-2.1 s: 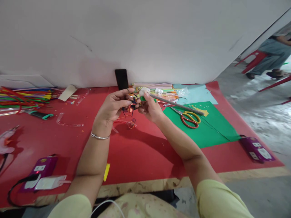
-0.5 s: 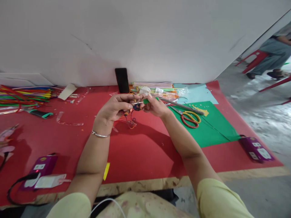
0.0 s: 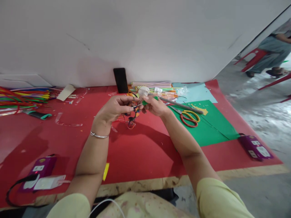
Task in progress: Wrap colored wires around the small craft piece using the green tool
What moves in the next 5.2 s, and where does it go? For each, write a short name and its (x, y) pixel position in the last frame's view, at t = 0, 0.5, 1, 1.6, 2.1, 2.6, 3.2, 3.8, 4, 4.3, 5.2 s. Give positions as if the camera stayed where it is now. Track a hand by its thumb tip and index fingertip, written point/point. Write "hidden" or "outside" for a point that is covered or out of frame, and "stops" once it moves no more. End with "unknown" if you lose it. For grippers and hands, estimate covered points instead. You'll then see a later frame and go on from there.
green-handled tool: (148, 101) (154, 100) (153, 103) (143, 110) (143, 108) (153, 104) (146, 100) (143, 96) (142, 98) (142, 98) hidden
small black craft piece with colored wires: (135, 110) (135, 112) (132, 109) (130, 104) (129, 103) (128, 107) (130, 102) (133, 97) (133, 99) (133, 101) (126, 104)
left hand: (136, 110)/(140, 101) (135, 114)/(140, 104) (134, 110)/(137, 102) (132, 102)/(132, 95) (131, 103)/(132, 95) (129, 107)/(132, 101) (131, 102)/(133, 93) (135, 96)/(132, 87) (132, 91)/(131, 87) (134, 94)/(132, 87) (128, 99)/(130, 91)
right hand: (143, 96)/(140, 105) (140, 102)/(143, 110) (138, 101)/(142, 111) (132, 106)/(132, 108) (133, 110)/(132, 103) (139, 103)/(139, 109) (141, 91)/(136, 97) (144, 85)/(139, 95) (143, 87)/(137, 95) (145, 85)/(137, 95) unknown

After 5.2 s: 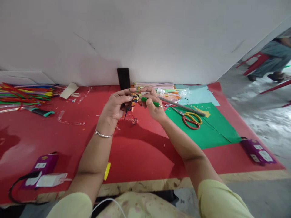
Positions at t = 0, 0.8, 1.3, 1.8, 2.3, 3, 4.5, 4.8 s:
small black craft piece with colored wires: (130, 104) (137, 105) (132, 105) (131, 104) (133, 105) (134, 103) (135, 98) (136, 95)
left hand: (133, 99)/(135, 91) (138, 101)/(136, 91) (134, 103)/(136, 93) (131, 104)/(135, 96) (136, 104)/(138, 96) (135, 102)/(137, 93) (139, 100)/(137, 89) (140, 97)/(137, 87)

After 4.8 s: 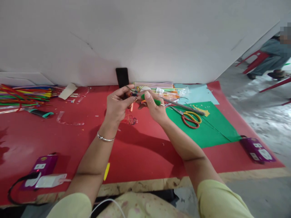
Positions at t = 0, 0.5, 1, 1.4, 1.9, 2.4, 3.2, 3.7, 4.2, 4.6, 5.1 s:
green-handled tool: (151, 100) (152, 102) (150, 100) (150, 100) (148, 101) (146, 96) (144, 94) (145, 95) (144, 94) (144, 95) (145, 96)
small black craft piece with colored wires: (134, 95) (135, 95) (134, 97) (134, 99) (134, 102) (132, 102) (134, 102) stops
left hand: (138, 97)/(135, 87) (133, 97)/(133, 87) (132, 97)/(132, 85) (133, 95)/(132, 86) (134, 98)/(133, 88) (132, 97)/(129, 90) (134, 97)/(131, 92) (135, 98)/(132, 92) (134, 98)/(132, 93) (135, 98)/(132, 93) (137, 99)/(134, 93)
right hand: (145, 92)/(137, 99) (143, 94)/(138, 101) (144, 94)/(138, 100) (144, 93)/(138, 101) (143, 93)/(137, 102) (133, 104)/(135, 100) (135, 101)/(135, 104) (135, 100)/(135, 104) (136, 101)/(136, 104) (136, 100)/(136, 104) (137, 100)/(138, 106)

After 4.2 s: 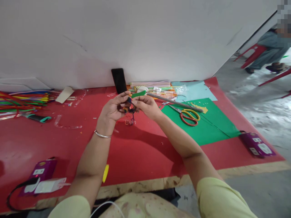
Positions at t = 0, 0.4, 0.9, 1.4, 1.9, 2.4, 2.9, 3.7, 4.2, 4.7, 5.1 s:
green-handled tool: (139, 94) (140, 95) (141, 96) (147, 99) (146, 99) (150, 99) (148, 102) (155, 100) (153, 103) (142, 111) (143, 109)
small black craft piece with colored wires: (130, 104) (130, 103) (131, 104) (132, 102) (131, 102) (132, 101) (132, 100) (133, 109) (133, 107) (130, 99) (127, 101)
left hand: (130, 98)/(128, 93) (130, 99)/(128, 94) (132, 99)/(129, 94) (133, 98)/(129, 92) (132, 97)/(128, 92) (132, 98)/(129, 89) (131, 97)/(129, 86) (131, 107)/(134, 97) (131, 105)/(133, 96) (130, 100)/(128, 91) (127, 104)/(129, 96)
right hand: (131, 101)/(132, 105) (131, 100)/(132, 105) (133, 101)/(134, 106) (133, 100)/(137, 106) (132, 101)/(136, 100) (139, 93)/(138, 102) (138, 94)/(136, 102) (141, 102)/(139, 108) (140, 103)/(140, 112) (134, 106)/(132, 107) (133, 109)/(130, 108)

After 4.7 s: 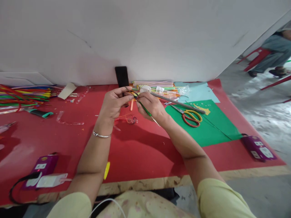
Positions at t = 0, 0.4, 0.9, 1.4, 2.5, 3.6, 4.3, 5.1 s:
green-handled tool: (145, 110) (147, 108) (147, 104) (147, 100) (150, 102) (153, 103) (155, 105) (156, 106)
small black craft piece with colored wires: (134, 97) (131, 99) (133, 107) (134, 102) (133, 101) (130, 102) (133, 105) (131, 107)
left hand: (135, 98)/(133, 89) (130, 103)/(133, 94) (131, 104)/(134, 97) (135, 98)/(133, 88) (135, 99)/(135, 91) (131, 100)/(132, 93) (135, 105)/(136, 95) (131, 107)/(137, 98)
right hand: (137, 104)/(135, 105) (137, 108)/(134, 106) (144, 100)/(140, 108) (143, 92)/(138, 100) (143, 97)/(134, 103) (141, 104)/(137, 104) (142, 106)/(139, 107) (143, 108)/(139, 109)

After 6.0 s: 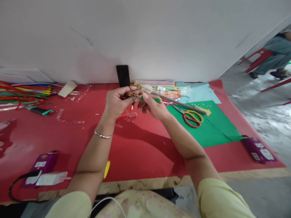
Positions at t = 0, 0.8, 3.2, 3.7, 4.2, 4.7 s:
green-handled tool: (152, 99) (155, 97) (118, 72) (136, 97) (141, 98) (146, 104)
small black craft piece with colored wires: (134, 99) (137, 98) (103, 86) (119, 98) (126, 99) (125, 99)
left hand: (141, 99)/(137, 89) (139, 97)/(137, 91) (99, 78)/(97, 81) (118, 93)/(115, 92) (126, 98)/(121, 95) unknown
right hand: (142, 94)/(135, 101) (148, 88)/(141, 99) unknown

